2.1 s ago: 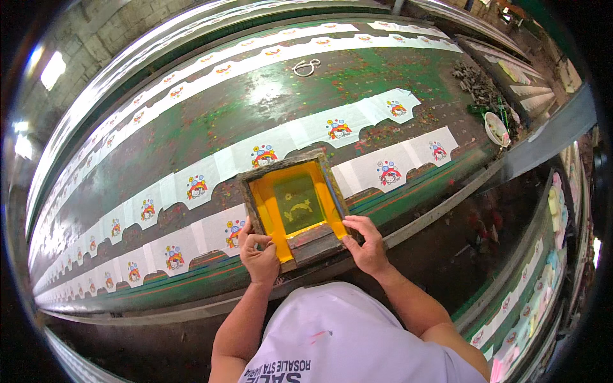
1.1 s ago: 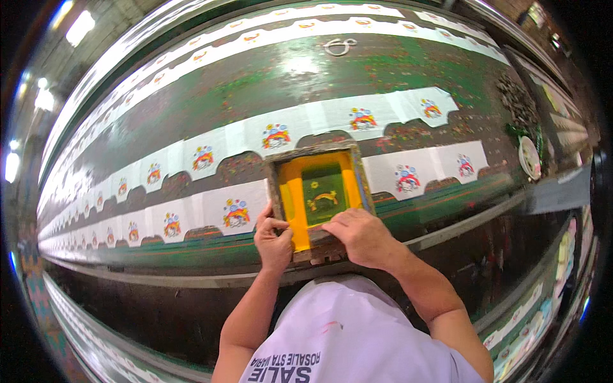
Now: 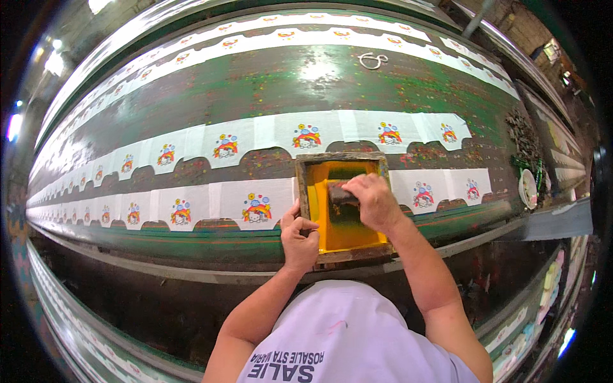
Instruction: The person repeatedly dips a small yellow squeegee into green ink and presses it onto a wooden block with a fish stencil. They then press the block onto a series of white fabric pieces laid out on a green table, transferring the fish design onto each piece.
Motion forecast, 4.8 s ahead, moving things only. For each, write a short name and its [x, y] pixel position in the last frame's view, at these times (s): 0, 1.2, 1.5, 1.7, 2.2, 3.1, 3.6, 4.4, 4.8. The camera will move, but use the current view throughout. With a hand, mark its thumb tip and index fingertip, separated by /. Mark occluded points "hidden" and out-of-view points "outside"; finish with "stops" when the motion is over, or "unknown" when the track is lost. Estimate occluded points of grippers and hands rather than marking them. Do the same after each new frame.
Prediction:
wooden printing screen with yellow ink: [345, 207] [397, 194] [416, 197] [418, 198] [408, 201] [413, 201] [413, 200] [450, 192] [469, 190]
small wooden squeegee: [349, 191] [409, 233] [429, 230] [432, 230] [429, 228] [423, 169] [428, 225] [460, 225] [478, 218]
left hand: [313, 231]/[315, 228] [359, 222]/[362, 219] [381, 223]/[383, 219] [378, 223]/[379, 220] [380, 222]/[382, 222] [385, 222]/[386, 222] [386, 223]/[389, 221] [422, 214]/[427, 212] [441, 212]/[444, 206]
right hand: [359, 195]/[347, 187] [426, 236]/[431, 223] [445, 232]/[449, 220] [441, 241]/[445, 228] [427, 237]/[422, 225] [424, 175]/[416, 165] [429, 230]/[422, 221] [473, 223]/[475, 212] [486, 226]/[490, 217]

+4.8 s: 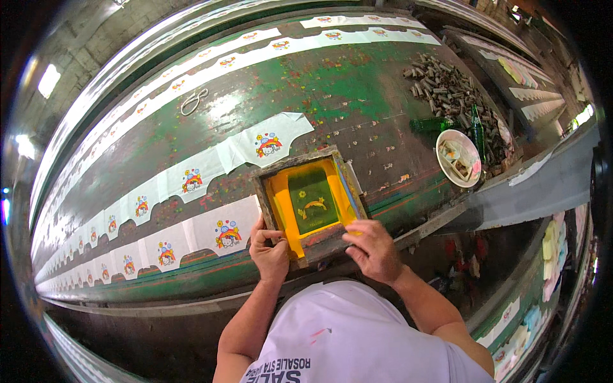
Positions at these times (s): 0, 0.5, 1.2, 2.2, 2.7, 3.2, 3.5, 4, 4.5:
wooden printing screen with yellow ink: [310, 206] [313, 205] [311, 207] [315, 206] [310, 199] [225, 170] [365, 215] [478, 302] [465, 365]
small wooden squeegee: [324, 243] [325, 240] [315, 207] [329, 241] [331, 235] [238, 220] [335, 285] [441, 330] [437, 371]
left hand: [282, 240]/[279, 234] [283, 241]/[281, 237] [284, 240]/[283, 238] [286, 239]/[285, 229] [283, 231]/[277, 223] [190, 225]/[175, 227] [283, 254]/[268, 252] [439, 286]/[448, 283] outside
right hand: [349, 248]/[347, 236] [336, 244]/[323, 237] [327, 213]/[312, 204] [339, 251]/[326, 239] [371, 267]/[372, 257] [387, 301]/[389, 294] [434, 321]/[442, 300] [455, 358]/[461, 333] outside

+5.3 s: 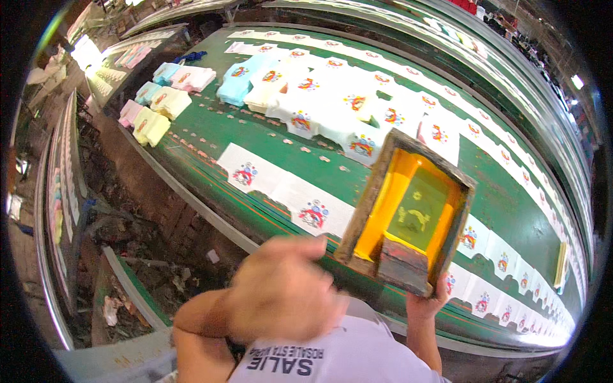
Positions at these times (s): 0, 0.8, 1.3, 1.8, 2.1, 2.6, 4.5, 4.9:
wooden printing screen with yellow ink: [410, 213] [389, 232] [306, 160] [252, 172] [250, 183] [251, 186] [250, 186] [256, 181]
small wooden squeegee: [403, 265] [373, 282] [288, 203] [233, 200] [231, 211] [228, 201] [230, 196] [235, 204]
left hand: [328, 310]/[332, 300] [340, 241]/[351, 215] [260, 163]/[266, 144] [222, 170]/[225, 163] [219, 184]/[222, 179] [221, 186]/[222, 181] [221, 185]/[227, 173] [224, 186]/[225, 181]
right hand: [446, 276]/[437, 260] [419, 296]/[416, 275] [335, 220]/[344, 209] [265, 213]/[279, 203] [260, 225]/[273, 214] [224, 220]/[225, 202] [226, 207]/[228, 191] [234, 223]/[234, 206]

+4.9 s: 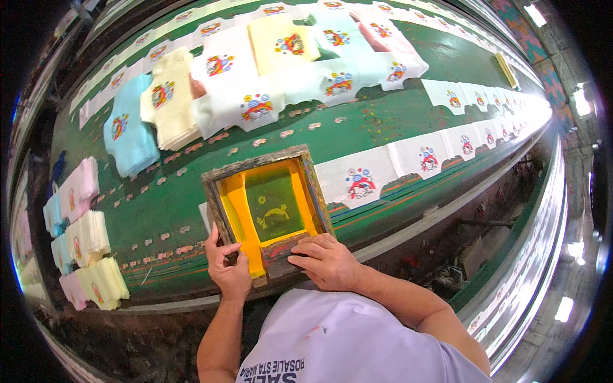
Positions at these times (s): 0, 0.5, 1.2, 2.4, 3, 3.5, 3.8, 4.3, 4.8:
wooden printing screen with yellow ink: [269, 213] [348, 187] [346, 187] [346, 187] [349, 186] [385, 173] [414, 162] stops
small wooden squeegee: [287, 256] [369, 224] [379, 219] [360, 161] [376, 223] [411, 209] [435, 194] [448, 190] [451, 188]
left hand: [239, 251]/[238, 246] [316, 224]/[316, 219] [317, 219]/[316, 214] [317, 219]/[316, 219] [321, 221]/[322, 219] [355, 206]/[359, 205] [386, 191]/[388, 190] [386, 192]/[386, 188] [391, 191]/[392, 188]
right hand: [307, 270]/[292, 259] [382, 235]/[372, 228] [380, 232]/[369, 219] [361, 174]/[346, 161] [381, 242]/[368, 228] [425, 206]/[428, 190] [448, 193]/[450, 179] [444, 203]/[441, 193] [447, 199]/[439, 187]

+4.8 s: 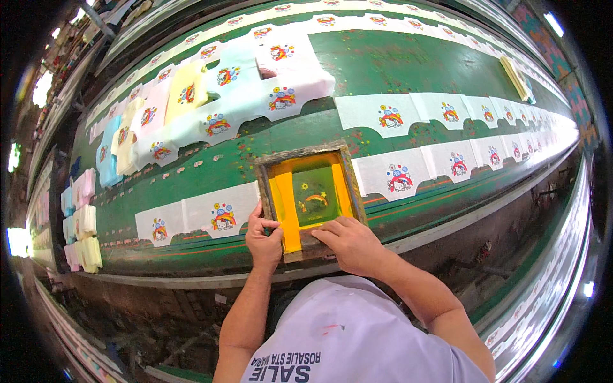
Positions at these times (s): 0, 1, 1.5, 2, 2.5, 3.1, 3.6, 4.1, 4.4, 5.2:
wooden printing screen with yellow ink: [310, 200] [316, 201] [311, 199] [358, 185] [391, 180] [383, 183] [388, 184] [390, 184] [389, 184] [424, 169]
small wooden squeegee: [322, 238] [313, 204] [320, 240] [374, 227] [408, 217] [410, 216] [406, 194] [398, 169] [408, 207] [442, 205]
left hand: [279, 227]/[277, 225] [286, 228]/[286, 228] [280, 226]/[279, 225] [322, 214]/[323, 213] [353, 207]/[351, 205] [354, 210]/[354, 207] [359, 209]/[360, 209] [362, 209]/[364, 209] [361, 210]/[364, 208] [395, 197]/[396, 194]
right hand: [330, 250]/[317, 234] [330, 213]/[312, 201] [332, 259]/[326, 240] [401, 225]/[406, 208] [428, 224]/[430, 209] [412, 223]/[401, 211] [409, 208]/[400, 195] [402, 179]/[392, 164] [412, 217]/[402, 205] [457, 204]/[461, 190]

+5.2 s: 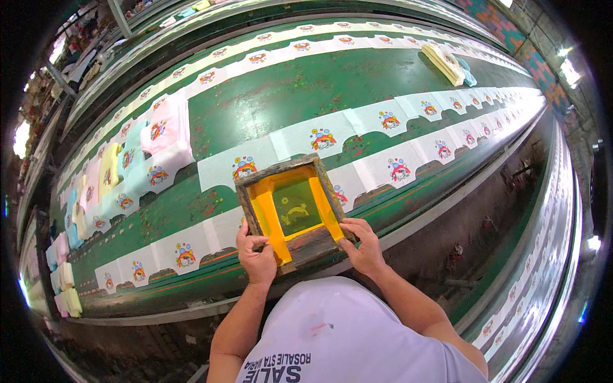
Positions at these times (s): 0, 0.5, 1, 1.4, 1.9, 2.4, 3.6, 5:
wooden printing screen with yellow ink: [291, 212] [327, 201] [324, 203] [327, 203] [332, 201] [333, 202] [386, 174] [386, 177]
small wooden squeegee: [310, 248] [348, 230] [346, 229] [346, 228] [327, 168] [345, 222] [400, 203] [410, 196]
left hand: [267, 244]/[265, 241] [297, 232]/[293, 228] [299, 231]/[297, 232] [302, 232]/[301, 232] [304, 225]/[301, 219] [306, 225]/[304, 220] [360, 204]/[360, 196] [368, 205]/[369, 201]
right hand: [342, 240]/[342, 225] [369, 239]/[367, 225] [349, 237]/[336, 227] [355, 239]/[340, 228] [339, 177]/[320, 168] [357, 230]/[339, 220] [425, 200]/[426, 186] [419, 204]/[408, 192]

